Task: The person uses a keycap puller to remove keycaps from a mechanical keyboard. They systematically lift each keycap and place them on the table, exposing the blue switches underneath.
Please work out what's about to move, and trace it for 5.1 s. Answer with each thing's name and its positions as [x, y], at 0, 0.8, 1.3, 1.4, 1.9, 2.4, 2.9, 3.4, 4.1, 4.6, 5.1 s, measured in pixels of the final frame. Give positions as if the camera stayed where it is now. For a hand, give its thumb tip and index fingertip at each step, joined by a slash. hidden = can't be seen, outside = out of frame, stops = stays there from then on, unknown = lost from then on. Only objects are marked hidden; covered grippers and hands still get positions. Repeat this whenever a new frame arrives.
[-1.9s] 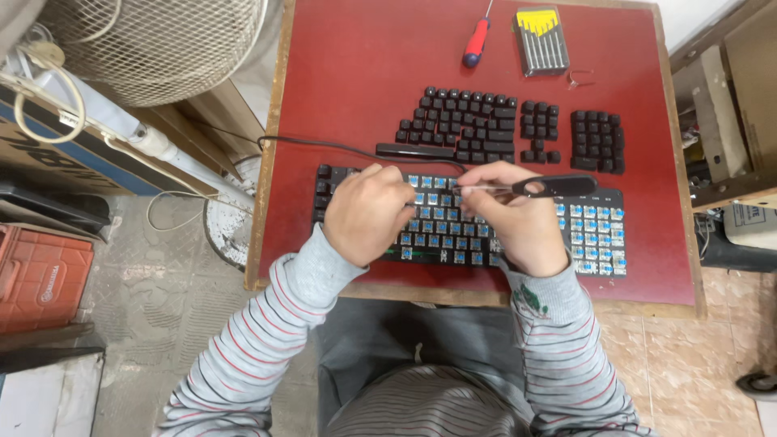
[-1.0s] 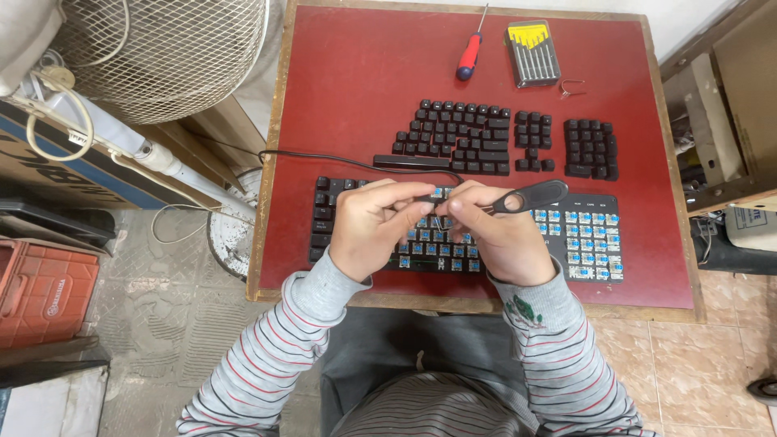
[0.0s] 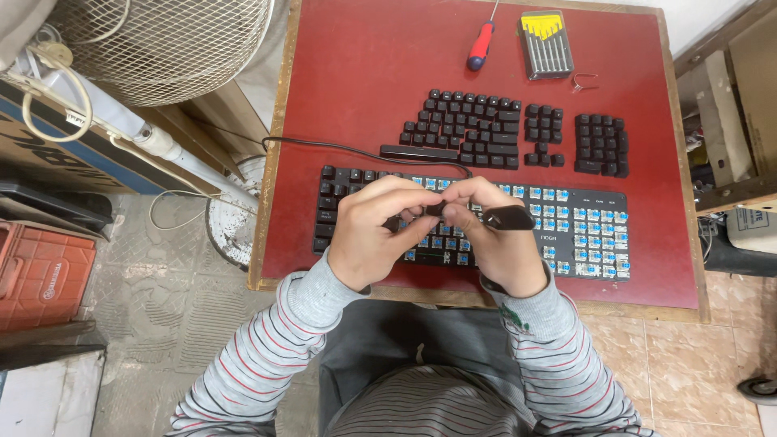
wire keycap puller with dark handle: [490, 217] [556, 195] [556, 194] [557, 194] [560, 196] [579, 181] [599, 187] [467, 189] [424, 176] [428, 160] [436, 156]
black keycap: [435, 209] [399, 99] [411, 112] stops
left hand: [434, 216]/[440, 196] [398, 101]/[401, 97] [406, 109]/[409, 110] [408, 109]/[412, 111] [410, 107]/[413, 114] [406, 103]/[411, 114] [401, 102]/[406, 102] [406, 235]/[392, 217] [453, 259]/[410, 212] [450, 253]/[410, 211] [446, 246]/[410, 210]
right hand: [442, 207]/[441, 200] [525, 170]/[504, 173] [527, 167]/[503, 174] [527, 168]/[503, 176] [521, 176]/[509, 183] [588, 172]/[545, 168] [619, 176]/[580, 162] [455, 177]/[447, 185] [417, 167]/[414, 179] [418, 156]/[417, 170] [424, 158]/[418, 174]

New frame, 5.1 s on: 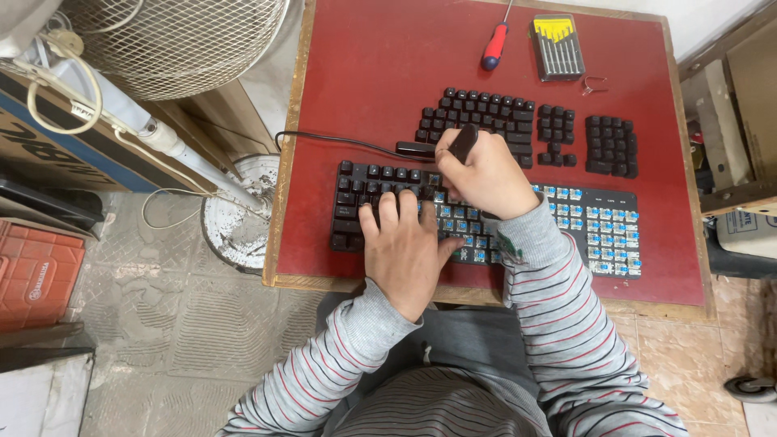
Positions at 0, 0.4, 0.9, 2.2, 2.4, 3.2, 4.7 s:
wire keycap puller with dark handle: [455, 153] [471, 145] [501, 162] [540, 172] [541, 173] [541, 175] [448, 165]
black keycap: [433, 192] [432, 182] [445, 196] [421, 96] [423, 97] [429, 102] [432, 101]
left hand: [462, 243]/[426, 207] [457, 243]/[426, 209] [457, 205]/[452, 182] [424, 85]/[429, 83] [422, 86]/[425, 85] [429, 92]/[432, 93] [433, 241]/[410, 194]
right hand: [443, 154]/[437, 171] [460, 146]/[448, 160] [482, 157]/[473, 168] [523, 166]/[512, 177] [524, 166]/[513, 178] [527, 166]/[517, 178] [441, 152]/[432, 164]

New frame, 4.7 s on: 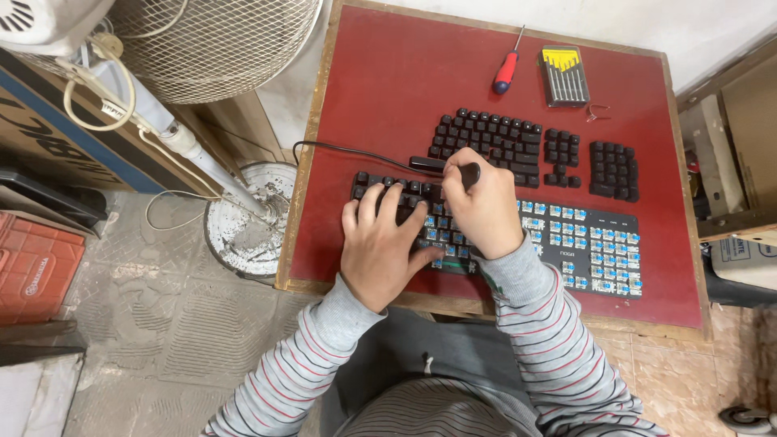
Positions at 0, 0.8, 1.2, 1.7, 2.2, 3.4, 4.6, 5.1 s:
wire keycap puller with dark handle: [461, 180] [457, 151] [465, 152] [493, 151] [494, 167] [553, 150] [549, 153] [529, 163]
black keycap: [426, 188] [428, 187] [429, 189] [420, 193] [435, 187] [485, 161] [484, 161] [472, 165]
left hand: [444, 252]/[423, 206] [456, 245]/[429, 204] [440, 222]/[424, 201] [432, 195]/[432, 183] [427, 193]/[437, 183] [422, 193]/[424, 189] [442, 181]/[441, 161] [472, 171]/[485, 147]
right hand: [455, 168]/[446, 178] [447, 148]/[440, 163] [458, 145]/[446, 157] [467, 140]/[453, 161] [441, 184]/[440, 177] [492, 157]/[489, 150] [491, 156]/[488, 149] [483, 158]/[478, 158]

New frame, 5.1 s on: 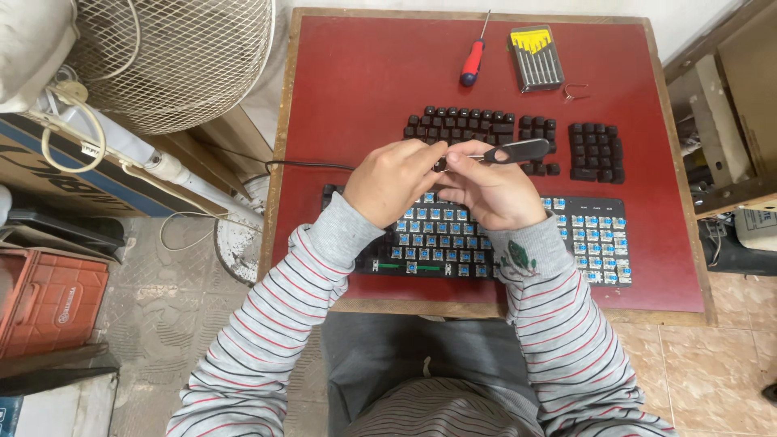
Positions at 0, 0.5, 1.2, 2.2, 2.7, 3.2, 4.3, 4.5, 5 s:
wire keycap puller with dark handle: [498, 155] [540, 142] [541, 146] [554, 146] [564, 144] [578, 144] [577, 142] [573, 141] [498, 146]
black keycap: [441, 164] [393, 103] [398, 102] [409, 110] stops
left hand: [438, 171]/[447, 145] [396, 115]/[399, 95] [400, 112]/[400, 98] [408, 107]/[402, 109] [403, 99]/[410, 102] [406, 103]/[408, 100] [379, 170]/[410, 89] [382, 168]/[410, 87] [393, 142]/[396, 93]
right hand: [450, 156]/[446, 156] [494, 129]/[492, 131] [492, 137]/[492, 142] [507, 131]/[507, 137] [514, 127]/[516, 134] [529, 124]/[532, 130] [528, 122]/[529, 131] [522, 123]/[523, 131] [480, 136]/[451, 160]

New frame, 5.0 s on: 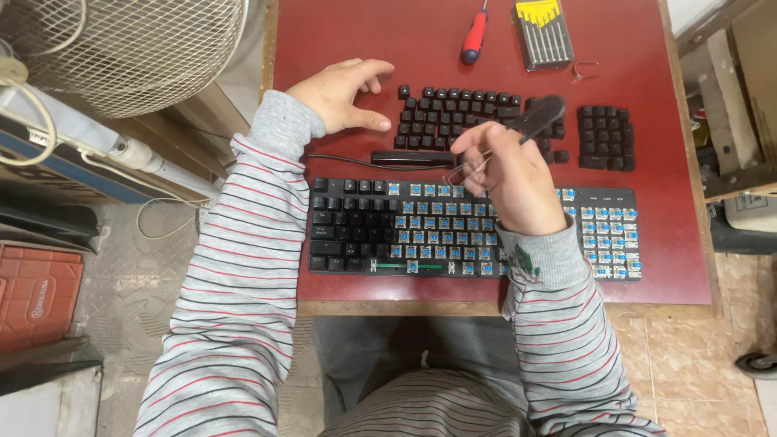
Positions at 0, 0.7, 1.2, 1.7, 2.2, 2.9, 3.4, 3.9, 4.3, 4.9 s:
wire keycap puller with dark handle: [510, 135] [434, 161] [402, 165] [412, 132] [433, 135] [492, 133] [479, 122] [486, 129] [529, 107] [536, 104]
black keycap: [379, 187] [379, 187] [378, 186] [378, 181] [373, 175] [418, 160] [417, 157] [416, 155] [453, 125] [456, 123]
blue keyboard switch: hidden hidden hidden hidden hidden [410, 163] [408, 163] [405, 158] [375, 178] [376, 183]
left hand: [388, 127]/[391, 70] [328, 207]/[354, 202] [394, 250]/[383, 216] [395, 254]/[382, 215] [375, 188]/[367, 171] [412, 164]/[409, 152] [407, 159]/[400, 156] [406, 164]/[405, 153] [372, 184]/[378, 170] [369, 188]/[375, 182]
right hand: [490, 123]/[456, 150] [437, 153]/[414, 163] [394, 155]/[391, 161] [402, 121]/[396, 136] [421, 116]/[417, 130] [419, 160]/[413, 140] [410, 158]/[407, 134] [418, 148]/[418, 135] [454, 119]/[453, 109] [458, 118]/[458, 106]

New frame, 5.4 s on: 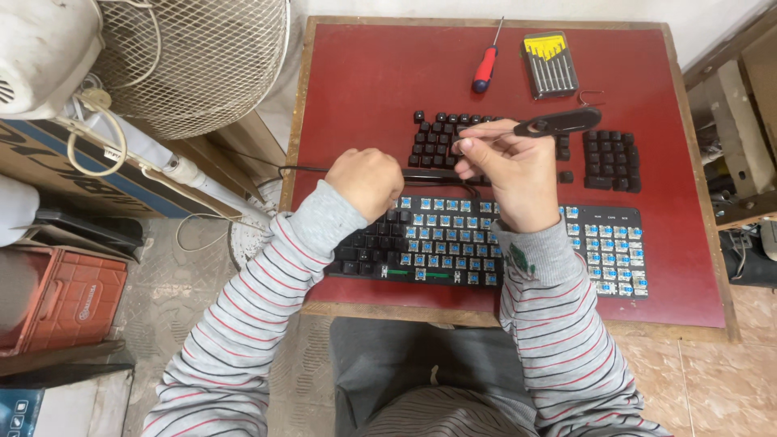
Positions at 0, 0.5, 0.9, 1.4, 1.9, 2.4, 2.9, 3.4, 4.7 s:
wire keycap puller with dark handle: [532, 127] [498, 137] [505, 142] [555, 131] [548, 133] [543, 140] [441, 186] [430, 195] [413, 173]
black keycap: [458, 147] [439, 150] [425, 153] [404, 124] [406, 117] stops
left hand: [388, 204]/[390, 202] [440, 175]/[437, 144] [419, 162]/[428, 140] [402, 136]/[400, 115] [402, 129]/[404, 116] [402, 130]/[405, 105] [374, 209]/[389, 205] [407, 258]/[400, 237] [409, 258]/[401, 238]
right hand: [462, 140]/[462, 133] [438, 153]/[434, 154] [471, 127]/[436, 142] [520, 116]/[485, 132] [513, 117]/[481, 128] [500, 131]/[480, 142] [418, 176]/[422, 198] [420, 170]/[419, 209] [395, 167]/[407, 197]

